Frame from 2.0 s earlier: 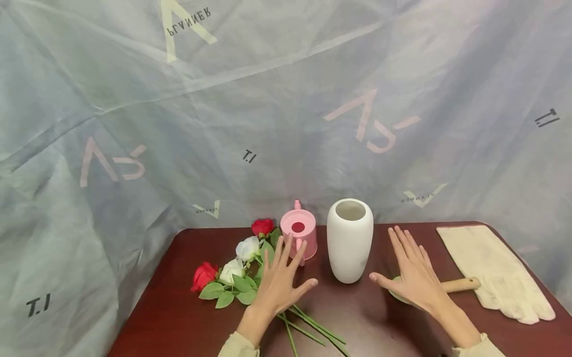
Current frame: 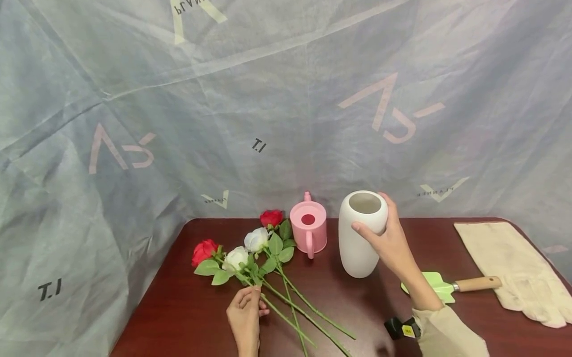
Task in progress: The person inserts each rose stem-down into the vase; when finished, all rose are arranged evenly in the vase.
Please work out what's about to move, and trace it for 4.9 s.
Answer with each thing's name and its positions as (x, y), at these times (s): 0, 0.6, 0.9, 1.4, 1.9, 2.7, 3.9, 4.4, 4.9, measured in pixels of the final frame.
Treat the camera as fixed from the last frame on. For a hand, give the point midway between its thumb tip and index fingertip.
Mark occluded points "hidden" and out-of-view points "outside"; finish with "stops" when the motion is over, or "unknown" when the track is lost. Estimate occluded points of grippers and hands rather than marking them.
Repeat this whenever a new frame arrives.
large red rose: (243, 280) (244, 268) (251, 265) (241, 261) (238, 247) (241, 218) (261, 195) (275, 189) (293, 155)
left hand: (261, 286) (260, 278) (267, 275) (258, 259) (254, 244) (262, 216) (290, 194) (307, 193) (327, 172)

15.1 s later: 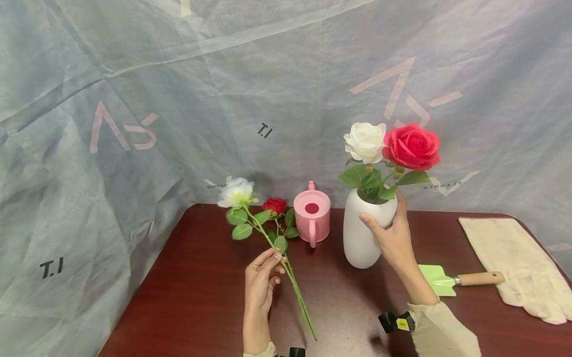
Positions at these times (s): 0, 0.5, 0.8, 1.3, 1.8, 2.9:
pale blue-white rose: (273, 245) (269, 248) (262, 249) (269, 250) (277, 240) (294, 182)
left hand: (284, 253) (277, 248) (267, 243) (271, 247) (274, 239) (309, 180)

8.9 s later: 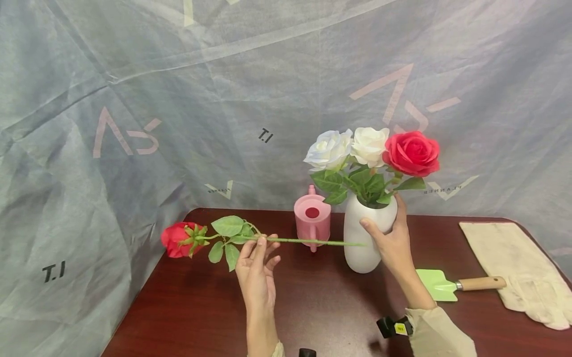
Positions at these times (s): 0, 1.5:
small red rose: (253, 238) (304, 179)
left hand: (269, 238) (330, 184)

